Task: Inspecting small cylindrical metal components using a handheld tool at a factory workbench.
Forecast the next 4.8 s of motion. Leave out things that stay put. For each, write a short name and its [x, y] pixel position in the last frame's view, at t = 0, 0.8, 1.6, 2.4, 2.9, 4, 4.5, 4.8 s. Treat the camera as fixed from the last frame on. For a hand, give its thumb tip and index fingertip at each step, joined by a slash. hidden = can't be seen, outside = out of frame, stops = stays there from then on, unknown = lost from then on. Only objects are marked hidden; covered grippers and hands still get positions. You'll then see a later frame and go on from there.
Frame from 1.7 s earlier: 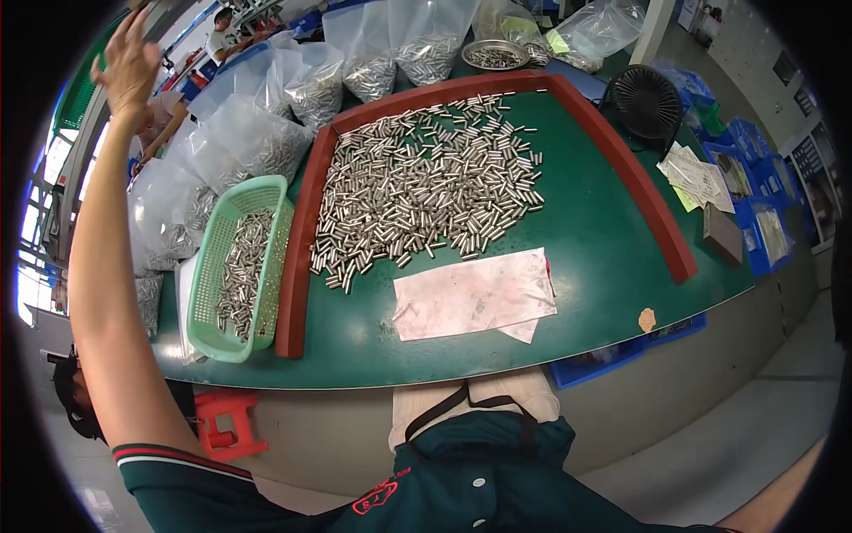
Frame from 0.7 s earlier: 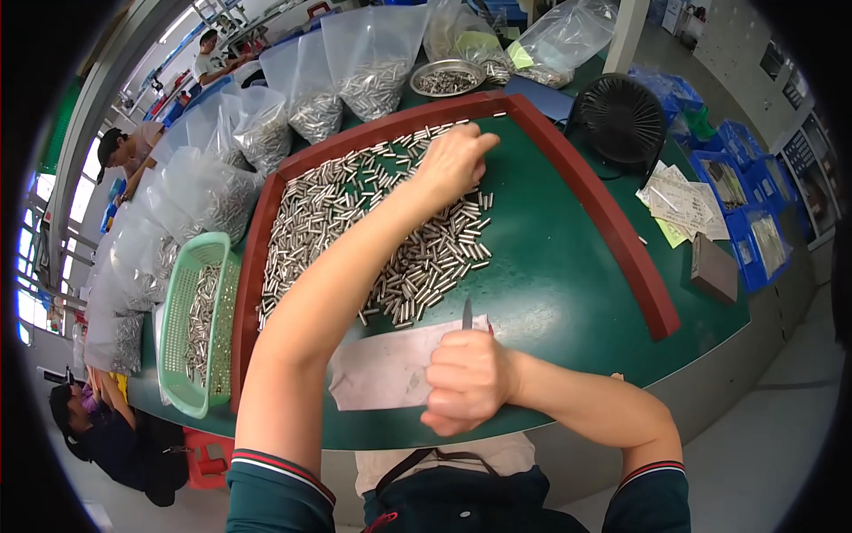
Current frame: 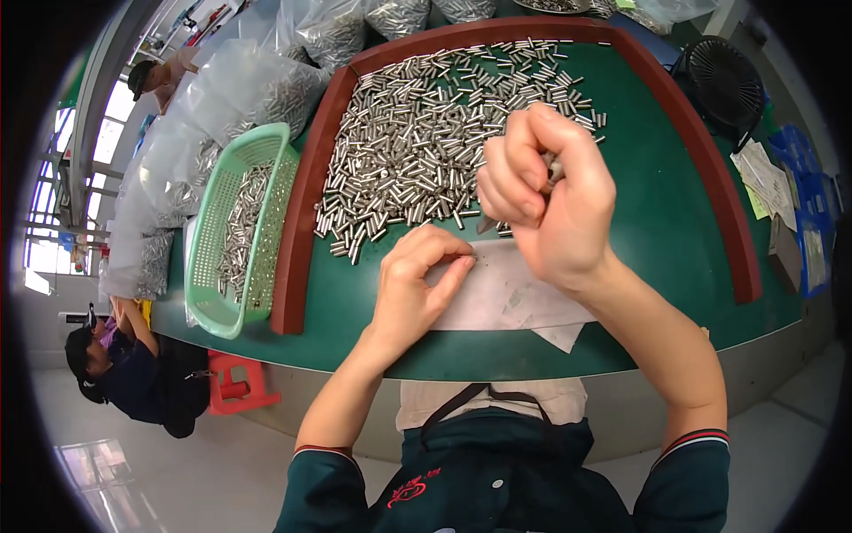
metal deburring blade tool: [487, 224] [481, 251] [479, 252] [478, 250] [470, 245] [485, 262] stops
right hand: [536, 108]/[544, 179] [531, 176]/[533, 233] [531, 181]/[533, 241] [532, 180]/[536, 237] [515, 196]/[523, 257] [511, 203]/[521, 251] [521, 189]/[524, 244] [521, 185]/[523, 242]

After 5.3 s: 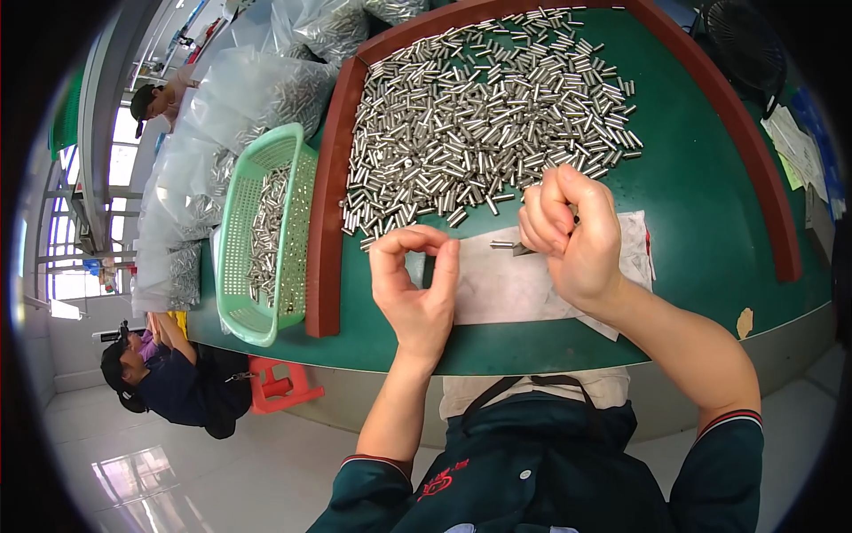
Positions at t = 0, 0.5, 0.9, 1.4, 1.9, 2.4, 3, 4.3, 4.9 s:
metal deburring blade tool: [522, 249] [521, 248] [522, 248] [523, 256] [518, 258] [513, 255] [557, 216] [548, 228] [544, 233]
small steel cylinder: hidden hidden [489, 235] [506, 261] [508, 262] [507, 263] [489, 250] hidden hidden
left hand: [449, 242]/[422, 239] [460, 237]/[454, 226] [476, 244]/[471, 239] [493, 267]/[490, 266] [492, 268]/[488, 267] [493, 268]/[489, 267] [475, 263]/[475, 253] [458, 218]/[452, 210] [484, 246]/[471, 252]
right hand: [557, 171]/[568, 229] [559, 171]/[570, 228] [558, 171]/[571, 227] [562, 171]/[571, 236] [565, 174]/[573, 241] [555, 192]/[567, 258] [608, 148]/[612, 212] [592, 157]/[597, 218] [587, 161]/[595, 224]

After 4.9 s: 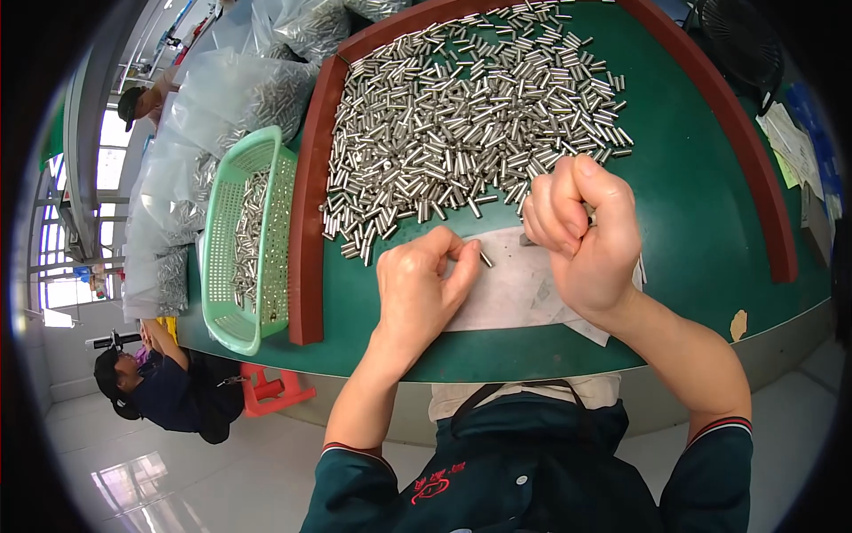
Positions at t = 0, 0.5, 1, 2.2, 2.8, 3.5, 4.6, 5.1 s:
metal deburring blade tool: [527, 240] hidden hidden [514, 253] [526, 237] [518, 245] hidden [516, 246]
small steel cylinder: [485, 259] [487, 261] [488, 259] [410, 233] hidden hidden hidden hidden
small steel cylinder: hidden hidden hidden hidden [475, 212] [482, 248] [491, 260] [429, 243]
left hand: [467, 250]/[455, 257] [478, 268]/[469, 264] [477, 269]/[471, 266] [395, 231]/[409, 223] [459, 217]/[456, 210] [460, 257]/[461, 250] [474, 271]/[473, 266] [418, 253]/[420, 244]

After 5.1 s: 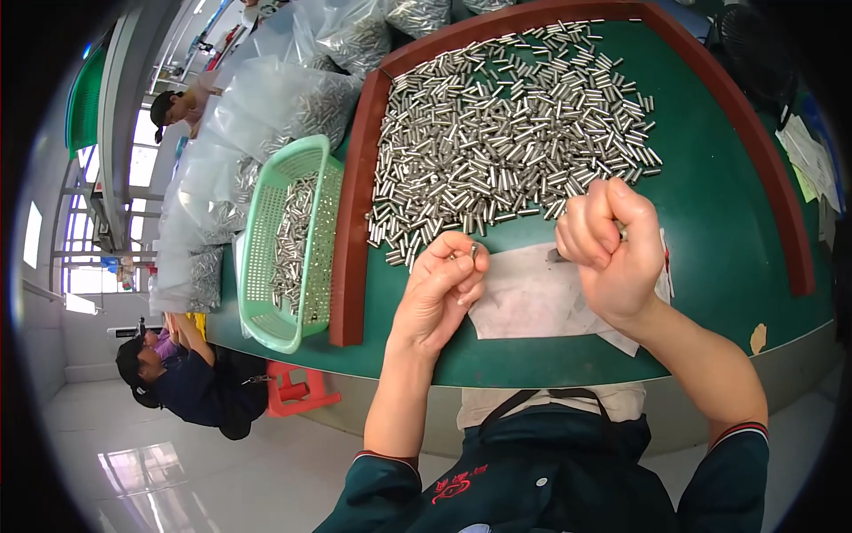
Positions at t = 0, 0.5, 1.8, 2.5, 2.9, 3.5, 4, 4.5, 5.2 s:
metal deburring blade tool: [556, 256] [557, 253] hidden hidden [550, 271] [546, 270] [542, 268] [542, 268] [533, 273]
small steel cylinder: hidden hidden [530, 271] [527, 270] [480, 261] hidden hidden hidden hidden
left hand: [464, 261]/[465, 252] [429, 234]/[449, 241] [515, 279]/[509, 276] [517, 281]/[510, 278] [469, 262]/[466, 260] [423, 226]/[447, 246] [489, 235]/[477, 235] [507, 283]/[503, 273] [517, 284]/[509, 279]

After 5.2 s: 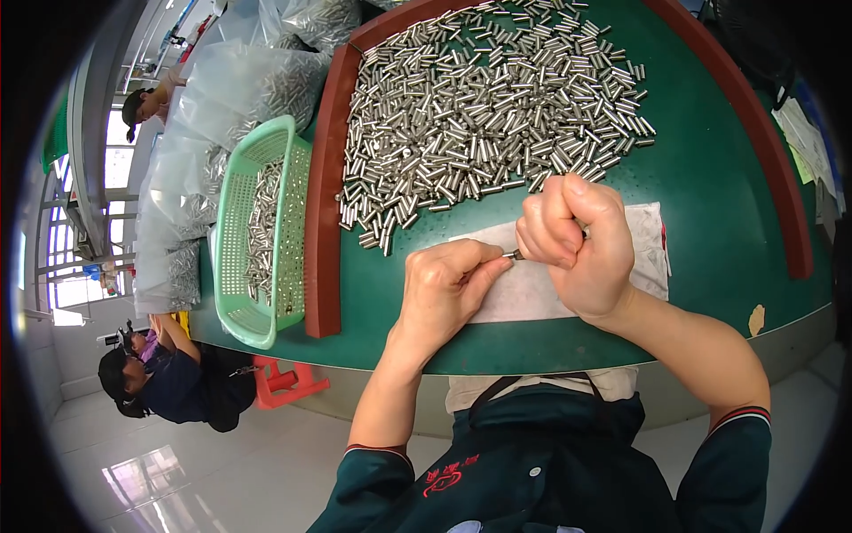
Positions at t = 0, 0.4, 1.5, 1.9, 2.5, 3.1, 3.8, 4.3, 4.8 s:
small steel cylinder: hidden hidden [443, 207] [504, 248] [505, 248] [507, 249] [406, 221] hidden hidden
small steel cylinder: hidden hidden hidden hidden hidden hidden hidden [413, 205] [505, 253]
left hand: [501, 264]/[492, 260] [502, 266]/[492, 264] [430, 220]/[423, 211] [493, 255]/[488, 249] unknown
right hand: [567, 172]/[576, 242] [547, 211]/[560, 270] [552, 178]/[568, 242] [575, 177]/[586, 242] [560, 177]/[573, 240] [556, 178]/[573, 241] [550, 180]/[570, 238] [549, 176]/[566, 238] [572, 164]/[581, 231]

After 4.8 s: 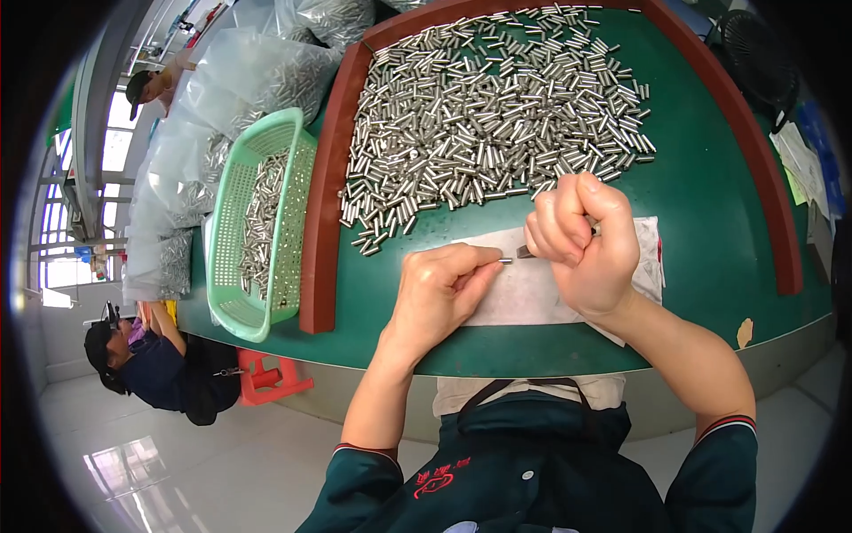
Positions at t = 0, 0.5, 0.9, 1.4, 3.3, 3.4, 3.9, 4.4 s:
right hand: [578, 177]/[583, 241] [567, 192]/[578, 253] unknown

